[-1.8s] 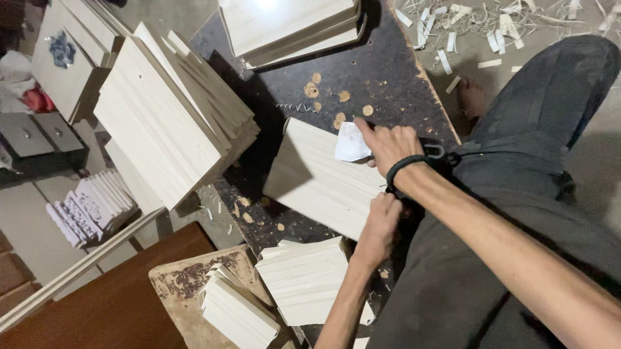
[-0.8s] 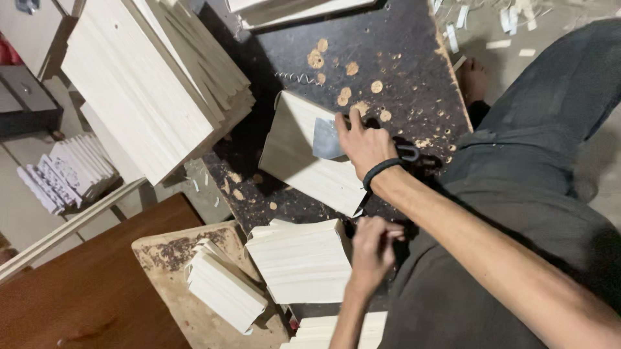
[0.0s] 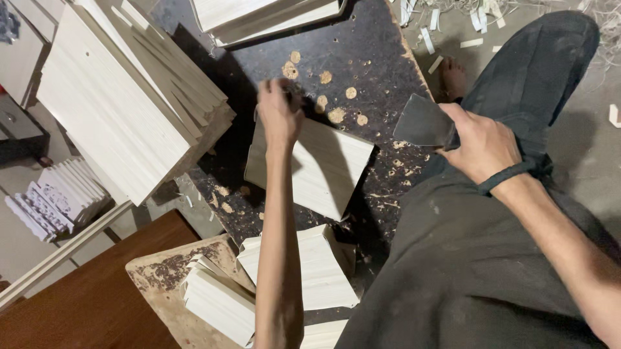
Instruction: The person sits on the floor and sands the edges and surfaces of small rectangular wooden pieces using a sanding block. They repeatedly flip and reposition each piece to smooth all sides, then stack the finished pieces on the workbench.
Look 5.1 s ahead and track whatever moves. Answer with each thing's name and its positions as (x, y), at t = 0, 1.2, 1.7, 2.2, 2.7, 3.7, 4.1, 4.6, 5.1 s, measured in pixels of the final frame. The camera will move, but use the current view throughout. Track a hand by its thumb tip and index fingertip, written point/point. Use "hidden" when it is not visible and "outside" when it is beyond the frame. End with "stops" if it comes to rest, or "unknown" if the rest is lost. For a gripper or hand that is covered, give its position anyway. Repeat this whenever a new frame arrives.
metal scraper with black handle: (429, 124) (344, 138) (327, 128) (340, 153) (377, 164) (452, 133) (430, 136) (433, 130) (475, 147)
small pale rectangular wooden panel: (310, 163) (282, 150) (279, 146) (285, 163) (294, 163) (329, 137) (329, 123) (337, 128) (334, 151)
left hand: (302, 94)/(289, 75) (241, 107)/(216, 101) (243, 120)/(231, 112) (284, 118)/(284, 100) (296, 101)/(292, 93) (380, 140)/(390, 99) (393, 93)/(384, 51) (396, 98)/(390, 56) (395, 119)/(396, 94)
right hand: (429, 150)/(438, 104) (343, 148)/(347, 107) (323, 130)/(320, 106) (327, 150)/(323, 114) (371, 173)/(371, 137) (480, 98)/(429, 128) (443, 115)/(419, 136) (434, 91)/(420, 126) (508, 122)/(467, 144)

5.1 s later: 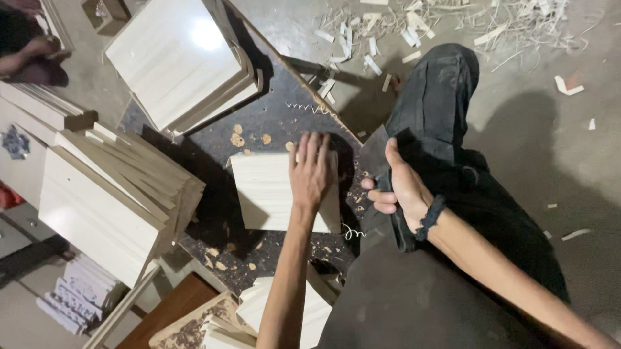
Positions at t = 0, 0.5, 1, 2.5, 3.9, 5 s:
metal scraper with black handle: (380, 163) (300, 153) (269, 157) (329, 165) (273, 143) (325, 195)
small pale rectangular wooden panel: (285, 191) (287, 199) (271, 195) (268, 180) (267, 197) (284, 190)
left hand: (326, 152)/(321, 133) (368, 196)/(368, 186) (371, 230)/(371, 219) (219, 159)/(214, 155) (250, 151)/(245, 137) (242, 212)/(250, 209)
right hand: (395, 139)/(376, 161) (311, 177)/(304, 133) (296, 152)/(272, 137) (323, 175)/(324, 140) (268, 155)/(264, 130) (327, 200)/(317, 172)

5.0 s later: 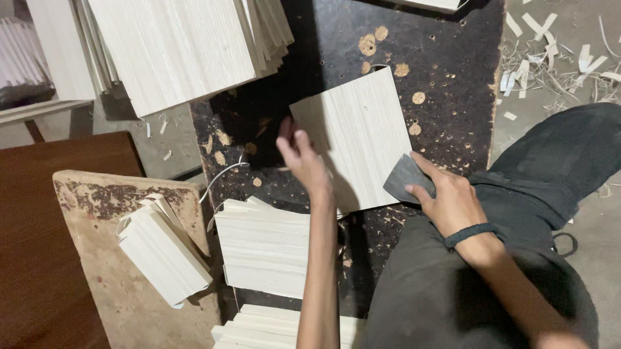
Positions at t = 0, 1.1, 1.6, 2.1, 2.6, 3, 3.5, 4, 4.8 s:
metal scraper with black handle: (409, 180) (329, 115) (345, 91) (483, 156) (416, 154) (486, 134) (511, 187) (481, 190) outside
small pale rectangular wooden panel: (353, 140) (363, 138) (360, 142) (361, 142) (355, 145) (375, 132) (381, 152) (389, 153) (380, 160)
left hand: (297, 129)/(299, 129) (278, 117)/(269, 100) (289, 109)/(278, 93) (300, 93)/(293, 88) (332, 153)/(309, 152) (355, 179)/(409, 147) (357, 174)/(397, 152) (431, 133)/(437, 99) (423, 176)/(424, 135)
right hand: (409, 187)/(418, 152) (335, 112)/(337, 94) (338, 107)/(356, 64) (500, 134)/(502, 151) (401, 178)/(437, 148) (469, 144)/(479, 131) (561, 167)/(491, 176) (497, 169)/(467, 187) outside

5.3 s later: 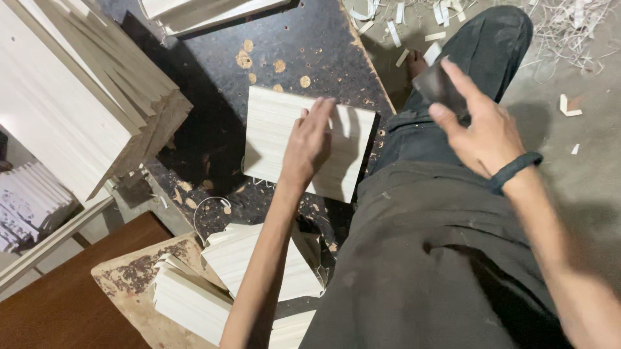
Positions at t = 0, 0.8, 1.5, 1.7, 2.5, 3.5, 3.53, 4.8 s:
metal scraper with black handle: (441, 87) (385, 135) (336, 170) (376, 110) (368, 128) (256, 65) (263, 69) (378, 190)
small pale rectangular wooden panel: (309, 143) (310, 139) (294, 131) (284, 134) (275, 123) (269, 122) (269, 123) (288, 165)
left hand: (328, 133)/(324, 92) (265, 94)/(234, 76) (250, 105)/(236, 93) (242, 102)/(232, 93) (237, 68)/(232, 67) (236, 75)/(231, 55) (236, 75)/(231, 55) (368, 179)/(367, 165)
right hand: (425, 107)/(446, 53) (383, 131)/(385, 116) (339, 169)/(326, 152) (377, 117)/(371, 78) (363, 136)/(374, 97) (254, 73)/(247, 46) (262, 79)/(254, 50) (388, 218)/(353, 161)

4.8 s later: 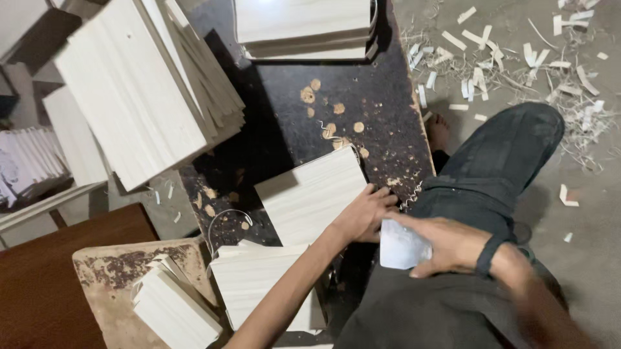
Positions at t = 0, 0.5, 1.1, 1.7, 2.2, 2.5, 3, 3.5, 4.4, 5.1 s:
metal scraper with black handle: (404, 244) (390, 201) (388, 174) (458, 194) (372, 169) (417, 146) (415, 172) (391, 184) (356, 181) (354, 203)
small pale rectangular wooden panel: (314, 198) (318, 210) (320, 208) (319, 211) (343, 213) (343, 213) (329, 209) (326, 211) (265, 171) (272, 176)
left hand: (391, 229)/(391, 216) (345, 165)/(326, 141) (344, 157)/(327, 133) (364, 172)/(351, 163) (271, 174)/(272, 174) (366, 162)/(352, 129) (365, 170)/(364, 168) (278, 192)/(266, 184) (295, 122)/(290, 118) (289, 141)/(269, 125)
right hand: (409, 273)/(384, 211) (392, 177)/(383, 201) (380, 153)/(390, 188) (464, 171)/(440, 186) (389, 191)/(394, 142) (404, 165)/(425, 135) (414, 194)/(429, 151) (389, 196)/(391, 160) (345, 187)/(352, 158) (347, 221)/(351, 177)

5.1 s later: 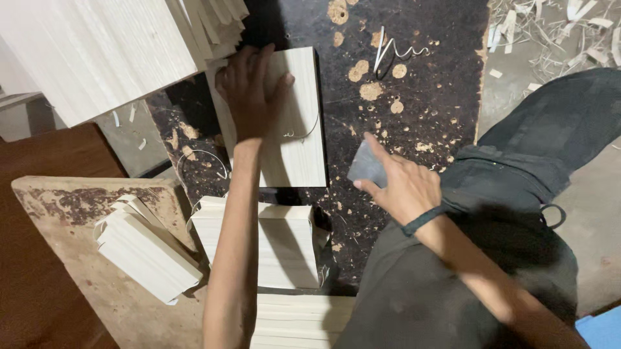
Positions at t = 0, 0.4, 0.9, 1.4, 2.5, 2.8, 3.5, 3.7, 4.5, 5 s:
metal scraper with black handle: (369, 165) (340, 144) (332, 73) (328, 31) (383, 125) (422, 111) outside outside outside (392, 55)
small pale rectangular wooden panel: (272, 118) (268, 118) (259, 118) (257, 121) (317, 124) (330, 145) (168, 207) (184, 206) (189, 185) outside
left hand: (294, 73)/(270, 46) (304, 55)/(285, 49) (304, 56)/(311, 37) (292, 43)/(295, 25) (280, 134)/(279, 134) (309, 197)/(300, 157) (184, 230)/(164, 236) (195, 218)/(181, 226) (194, 204)/(179, 208) (85, 237)/(52, 245)
right hand: (357, 184)/(370, 132) (333, 159)/(344, 110) (318, 85)/(338, 37) (312, 43)/(336, 7) (361, 141)/(385, 120) (404, 100)/(409, 95) outside outside outside (367, 72)/(403, 35)

